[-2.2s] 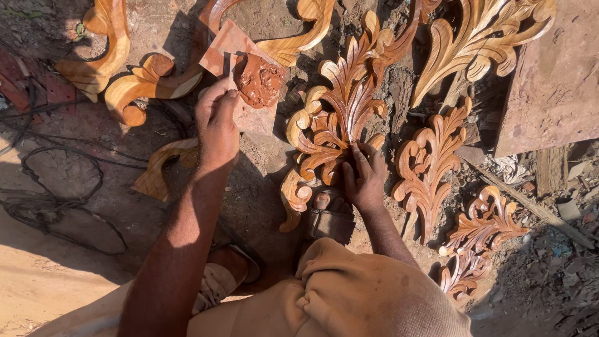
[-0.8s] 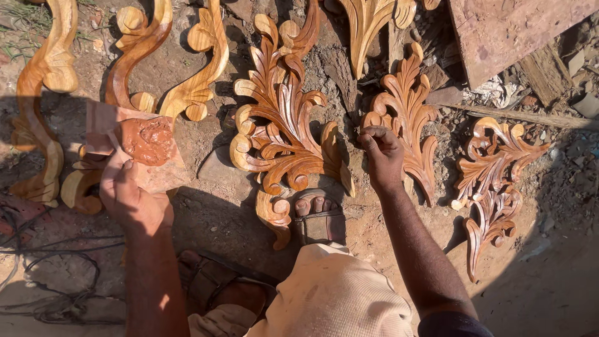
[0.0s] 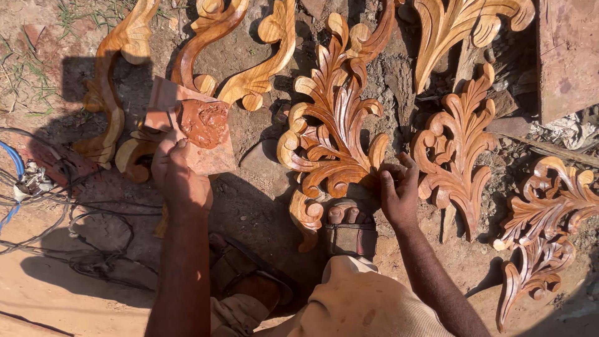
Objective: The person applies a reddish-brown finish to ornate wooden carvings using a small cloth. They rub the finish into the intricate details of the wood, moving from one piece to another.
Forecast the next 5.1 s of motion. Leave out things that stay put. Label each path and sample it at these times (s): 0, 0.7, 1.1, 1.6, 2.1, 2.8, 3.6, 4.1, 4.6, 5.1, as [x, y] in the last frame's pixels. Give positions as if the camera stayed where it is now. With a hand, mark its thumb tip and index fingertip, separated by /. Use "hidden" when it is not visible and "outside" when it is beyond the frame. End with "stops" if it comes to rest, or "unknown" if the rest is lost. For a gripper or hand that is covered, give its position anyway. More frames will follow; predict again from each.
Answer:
small square board with reddish-brown paste: [193, 126] [189, 125] [192, 125] [183, 124] [260, 139] [274, 132] [280, 132] [305, 154] [301, 143] [308, 144]
glossy brown leaf carving: [334, 122] [559, 72] outside stops
large pale yellow leaf carving: [461, 21] [461, 21] [461, 21] [593, 18] [268, 213] [205, 200] stops
left hand: [182, 145]/[182, 127] [178, 142]/[180, 122] [183, 143]/[180, 125] [173, 142]/[171, 134] [252, 157]/[251, 145] [266, 144]/[268, 132] [272, 144]/[272, 132] [288, 162]/[287, 152] [285, 149]/[289, 142] [298, 152]/[301, 148]
right hand: [386, 172]/[402, 154] [593, 147]/outside [536, 61]/outside outside [338, 212]/[364, 186] [320, 212]/[302, 200] [325, 221]/[312, 198] [307, 188]/[300, 176] [326, 190]/[327, 186] [339, 198]/[320, 186]

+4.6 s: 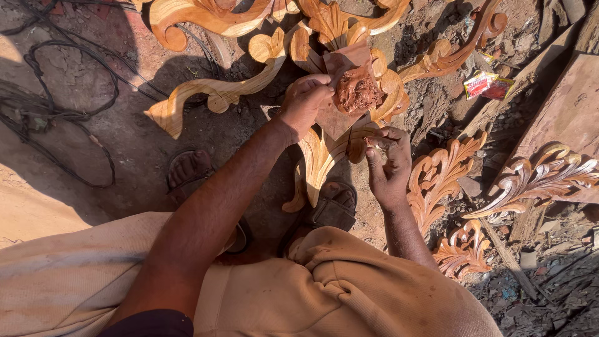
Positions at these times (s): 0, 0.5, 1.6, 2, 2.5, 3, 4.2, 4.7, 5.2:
left hand: [331, 89]/[336, 84] [341, 98]/[344, 97] [339, 100]/[345, 92] stops
right hand: [365, 147]/[368, 144] [358, 162]/[352, 142] [362, 159]/[352, 139] [365, 164]/[348, 144] [364, 169]/[350, 150] [353, 167]/[352, 145] [351, 172]/[352, 148] [334, 179]/[339, 152] [332, 178]/[341, 150]

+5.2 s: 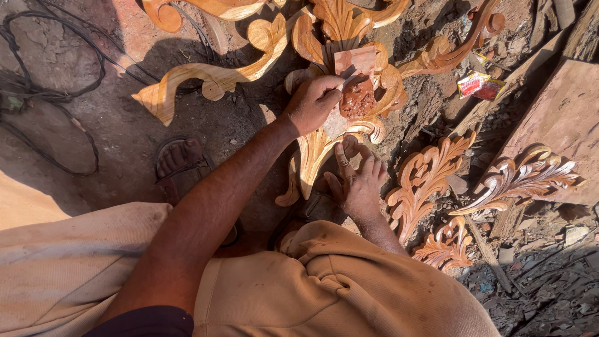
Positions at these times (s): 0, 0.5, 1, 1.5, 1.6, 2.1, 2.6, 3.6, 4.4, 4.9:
left hand: [339, 93]/[344, 88] [338, 94]/[344, 89] [340, 95]/[345, 87] [338, 94]/[344, 91] [338, 93]/[344, 88] [338, 93]/[344, 86] [337, 91]/[343, 83] [334, 92]/[340, 83] [327, 94]/[329, 85] [326, 93]/[330, 87]
right hand: [329, 175]/[339, 146] [329, 172]/[337, 142] [337, 158]/[348, 134] [333, 164]/[345, 136] [336, 161]/[347, 136] [342, 160]/[350, 135] [341, 169]/[350, 138] [340, 177]/[336, 148] [365, 131]/[371, 109] [365, 118]/[373, 113]

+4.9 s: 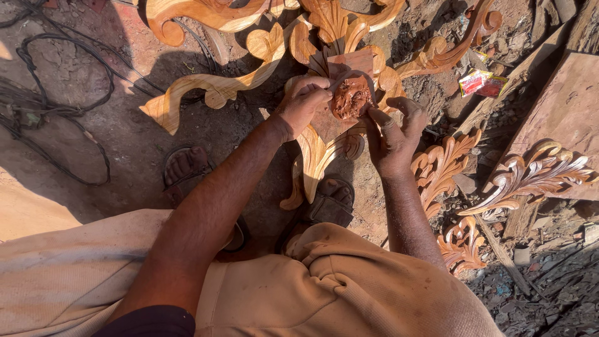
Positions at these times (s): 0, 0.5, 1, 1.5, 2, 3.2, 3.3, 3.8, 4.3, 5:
right hand: [365, 118]/[372, 112] [336, 151]/[352, 128] [337, 149]/[349, 128] [341, 145]/[353, 127] [337, 145]/[350, 128] [316, 146]/[341, 125] [318, 148]/[339, 127] [341, 138]/[360, 113] [340, 137]/[357, 118] [347, 139]/[362, 117]

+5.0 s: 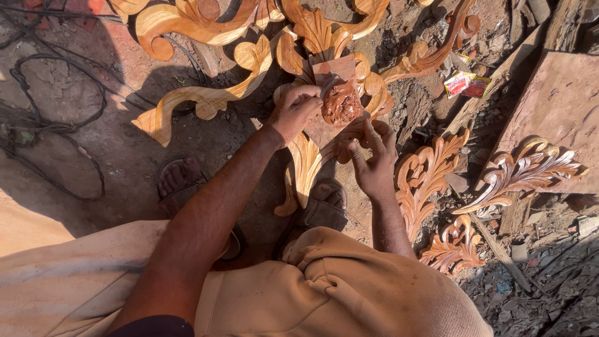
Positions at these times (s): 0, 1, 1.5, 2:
right hand: [346, 143]/[360, 122] [336, 150]/[360, 129] [330, 153]/[347, 133] [323, 155]/[346, 136]

